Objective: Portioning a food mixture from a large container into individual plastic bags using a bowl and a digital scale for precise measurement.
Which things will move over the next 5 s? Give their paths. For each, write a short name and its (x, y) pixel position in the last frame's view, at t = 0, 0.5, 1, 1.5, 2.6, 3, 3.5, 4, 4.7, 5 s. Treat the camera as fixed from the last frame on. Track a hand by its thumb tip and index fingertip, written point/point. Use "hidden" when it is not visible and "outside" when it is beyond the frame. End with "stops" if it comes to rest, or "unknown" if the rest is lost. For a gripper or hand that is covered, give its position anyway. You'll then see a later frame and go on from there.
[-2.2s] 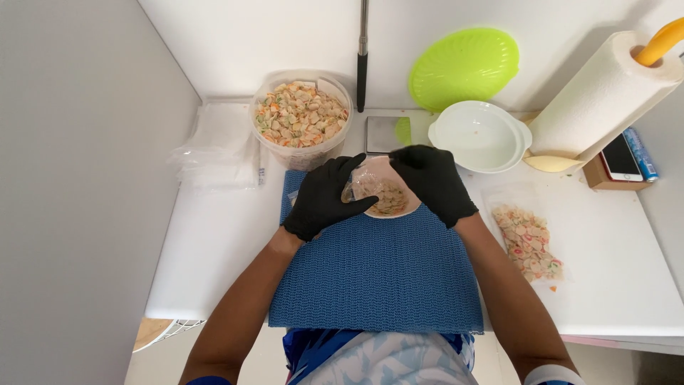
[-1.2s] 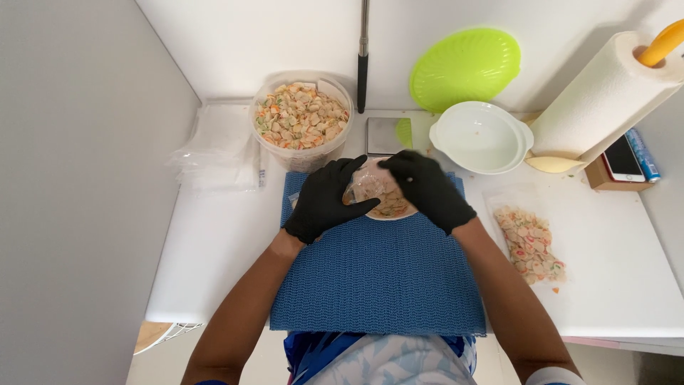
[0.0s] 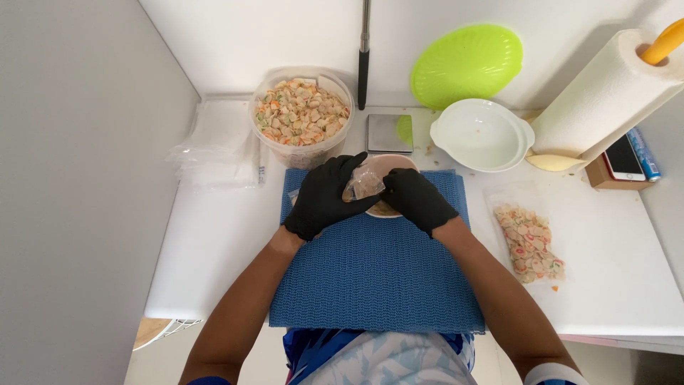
right hand: (378, 193)/(381, 187) (377, 172)/(377, 171) (380, 190)/(381, 189) (389, 170)/(391, 163) (391, 166)/(393, 162) (382, 200)/(382, 186) (389, 173)/(390, 167) (374, 170)/(374, 162) (383, 188)/(383, 184) (386, 186)/(388, 177)

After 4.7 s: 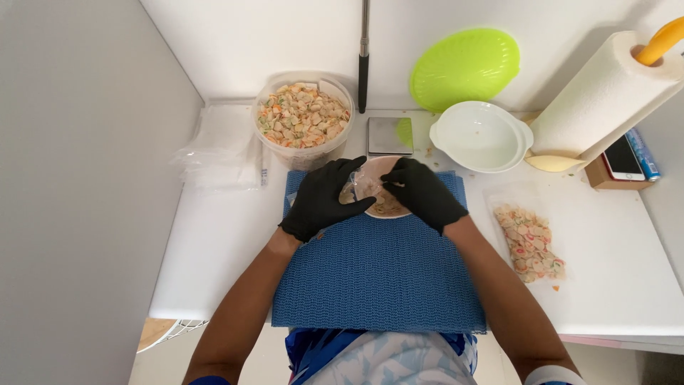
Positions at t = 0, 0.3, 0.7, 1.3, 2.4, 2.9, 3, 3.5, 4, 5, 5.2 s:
right hand: (384, 189)/(384, 186) (387, 187)/(388, 179) (377, 173)/(379, 165) (383, 183)/(383, 177) (385, 171)/(389, 166) (386, 170)/(390, 167) (389, 162)/(393, 157) (383, 165)/(383, 162) (380, 189)/(385, 187) (383, 186)/(386, 186) (382, 173)/(384, 168)

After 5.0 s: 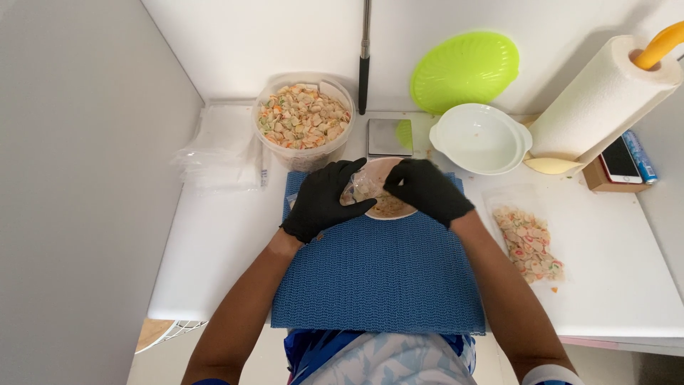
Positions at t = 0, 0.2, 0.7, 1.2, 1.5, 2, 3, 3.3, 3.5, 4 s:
clear plastic portion bag: (357, 188) (357, 189) (356, 188) (357, 189) (357, 188) (357, 188) (357, 188) (357, 188) (357, 189) (325, 185)
left hand: (372, 205)/(364, 157) (374, 206)/(365, 159) (372, 205)/(364, 157) (373, 205)/(364, 157) (373, 206)/(365, 158) (372, 207)/(364, 159) (373, 204)/(365, 158) (373, 205)/(365, 160) (373, 206)/(366, 159) (340, 174)/(325, 137)
right hand: (384, 187)/(386, 187) (383, 174)/(385, 169) (376, 191)/(379, 187) (388, 178)/(387, 172) (379, 195)/(381, 187) (392, 180)/(394, 166) (383, 194)/(383, 180) (385, 195)/(386, 172) (385, 169)/(383, 161) (365, 207)/(365, 190)

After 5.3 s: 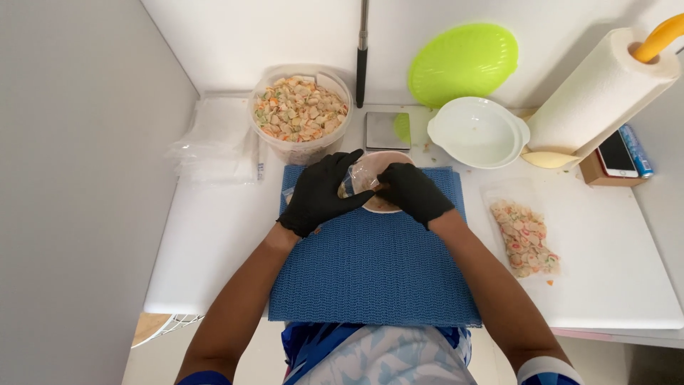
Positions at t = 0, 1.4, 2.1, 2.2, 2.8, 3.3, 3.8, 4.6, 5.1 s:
right hand: (368, 187)/(375, 169) (368, 166)/(370, 154) (387, 163)/(388, 161) (374, 172)/(371, 167) (381, 188)/(380, 183) (376, 188)/(376, 177) (360, 193)/(367, 180) (388, 180)/(383, 171) (384, 154)/(385, 146)

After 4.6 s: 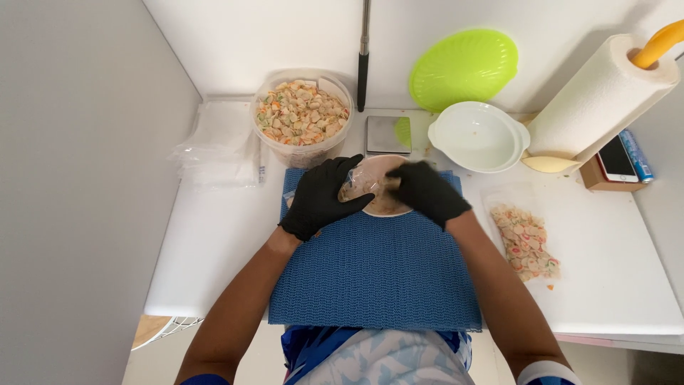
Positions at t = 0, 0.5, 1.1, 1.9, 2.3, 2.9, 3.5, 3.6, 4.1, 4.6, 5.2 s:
clear plastic portion bag: (355, 184) (355, 184) (355, 184) (311, 185) (352, 188) (353, 188) (294, 182) (301, 184) (349, 187) stops
left hand: (371, 199)/(359, 156) (373, 199)/(362, 155) (371, 197)/(361, 155) (305, 157)/(309, 137) (371, 206)/(365, 161) (370, 205)/(364, 159) (260, 148)/(273, 112) (280, 142)/(297, 117) (368, 205)/(361, 157) stops
right hand: (390, 184)/(385, 175) (386, 158)/(387, 150) (381, 195)/(379, 190) (379, 202)/(376, 190) (378, 200)/(381, 187) (383, 171)/(379, 166) (373, 202)/(370, 189) (372, 201)/(370, 193) (385, 173)/(386, 170) (376, 200)/(378, 193) (385, 172)/(373, 164)

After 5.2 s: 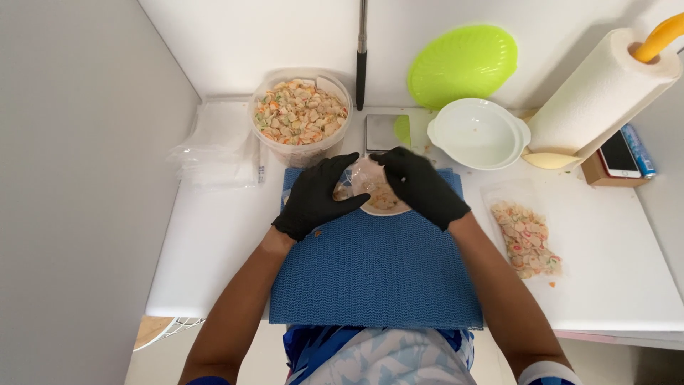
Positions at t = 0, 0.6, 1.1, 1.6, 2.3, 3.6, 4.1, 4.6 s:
clear plastic portion bag: (348, 185) (348, 187) (349, 187) (348, 188) (331, 187) (358, 187) (356, 187) (343, 190)
right hand: (383, 171)/(371, 163) (387, 173)/(387, 170) (374, 201)/(376, 193) (369, 177)/(367, 170) (379, 166)/(381, 160) (378, 175)/(381, 166) (371, 195)/(376, 187) (385, 173)/(384, 164)

